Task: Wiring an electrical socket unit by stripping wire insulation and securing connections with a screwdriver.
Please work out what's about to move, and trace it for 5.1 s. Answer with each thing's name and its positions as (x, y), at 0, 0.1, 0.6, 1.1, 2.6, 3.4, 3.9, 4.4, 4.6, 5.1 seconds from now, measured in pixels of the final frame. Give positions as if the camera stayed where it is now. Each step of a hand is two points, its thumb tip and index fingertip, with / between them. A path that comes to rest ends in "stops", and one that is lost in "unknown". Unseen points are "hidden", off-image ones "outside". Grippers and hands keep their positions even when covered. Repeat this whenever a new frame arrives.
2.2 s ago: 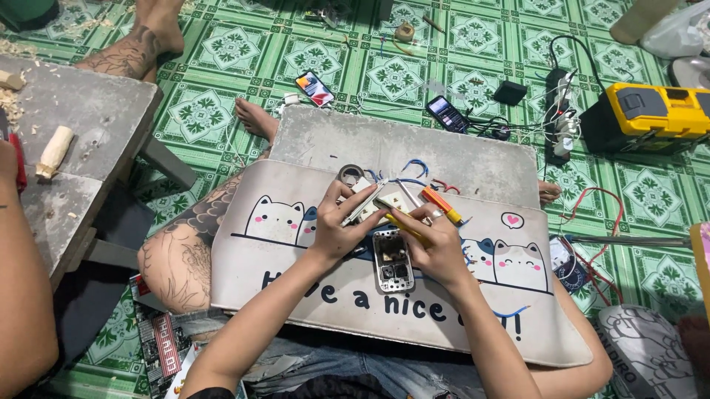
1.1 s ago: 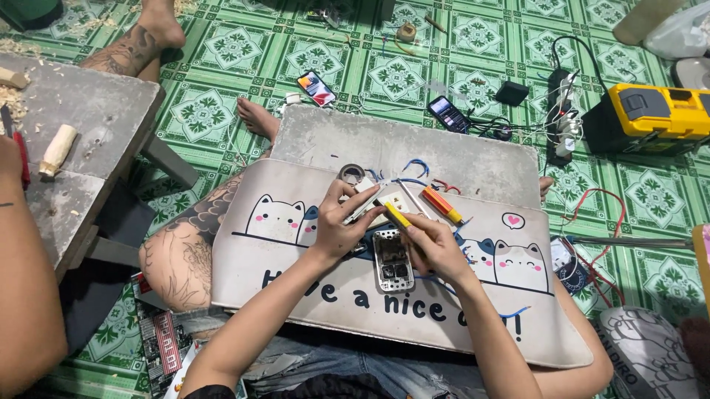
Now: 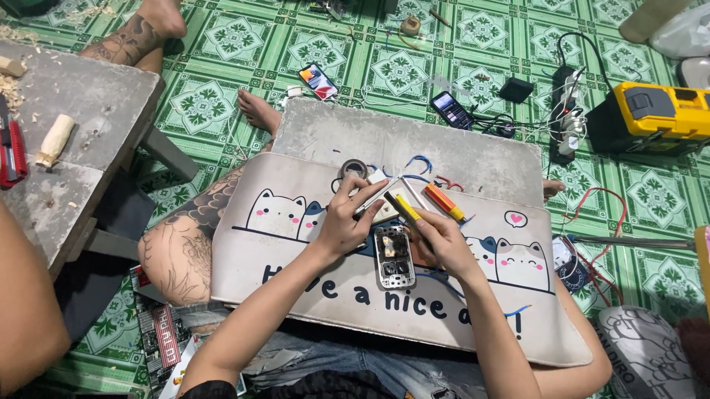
left hand: (381, 200)/(387, 182) (381, 200)/(387, 181) (377, 196)/(381, 175) (379, 198)/(385, 176) (377, 198)/(383, 176) (378, 197)/(381, 177) (371, 202)/(381, 178) (378, 206)/(388, 181) (372, 200)/(381, 178) (369, 200)/(375, 173)
right hand: (418, 224)/(402, 209) (416, 223)/(405, 204) (408, 223)/(407, 202) (407, 228)/(404, 199) (414, 223)/(411, 196) (418, 213)/(411, 200) (416, 217)/(402, 195) (417, 217)/(414, 201) (417, 211)/(410, 192) (411, 221)/(405, 196)

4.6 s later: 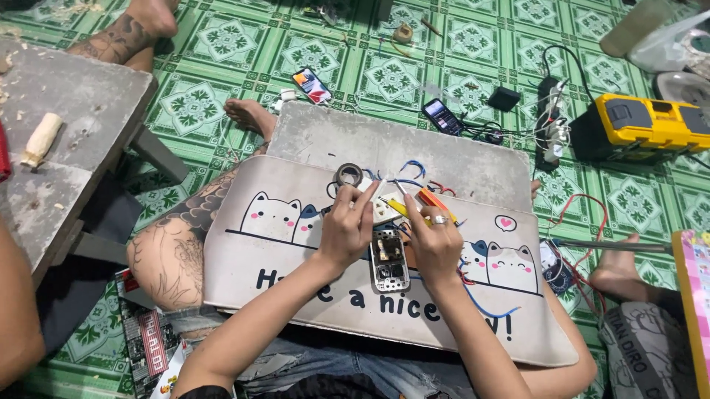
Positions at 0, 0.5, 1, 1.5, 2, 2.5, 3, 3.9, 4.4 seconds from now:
yellow utility knife: (405, 213) (403, 214) (412, 218) (421, 220) (413, 224) (423, 224) (433, 229) (425, 211) (440, 218)
white socket unit with mounting frame: (368, 193) (369, 191) (380, 196) (388, 197) (381, 202) (381, 212) (375, 226) (377, 218) (390, 216)
left hand: (370, 204)/(379, 182) (367, 204)/(373, 177) (379, 213)/(373, 179) (391, 217)/(374, 202) (382, 211)/(384, 195) (384, 210)/(383, 198) (381, 208)/(382, 207) (362, 199)/(373, 190) (379, 219)/(383, 196)
right hand: (412, 215)/(406, 197) (407, 225)/(402, 200) (407, 223)/(411, 204) (418, 221)/(420, 210) (405, 229)/(408, 210) (417, 218)/(414, 218) (418, 218)/(413, 229) (409, 219)/(408, 214) (385, 261)/(422, 199)

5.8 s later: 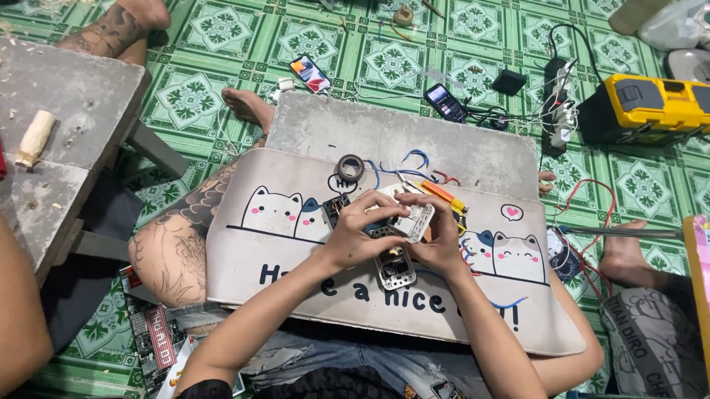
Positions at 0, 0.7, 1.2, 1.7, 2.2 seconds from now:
white socket unit with mounting frame: (408, 217) (414, 230) (416, 230) (413, 225) (413, 225)
left hand: (408, 241)/(408, 215) (407, 250)/(408, 225) (406, 244)/(403, 226) (403, 236)/(397, 226) (407, 236)/(402, 220)
right hand: (392, 237)/(417, 200) (392, 246)/(424, 218) (394, 243)/(426, 217) (390, 239)/(421, 210) (391, 240)/(415, 206)

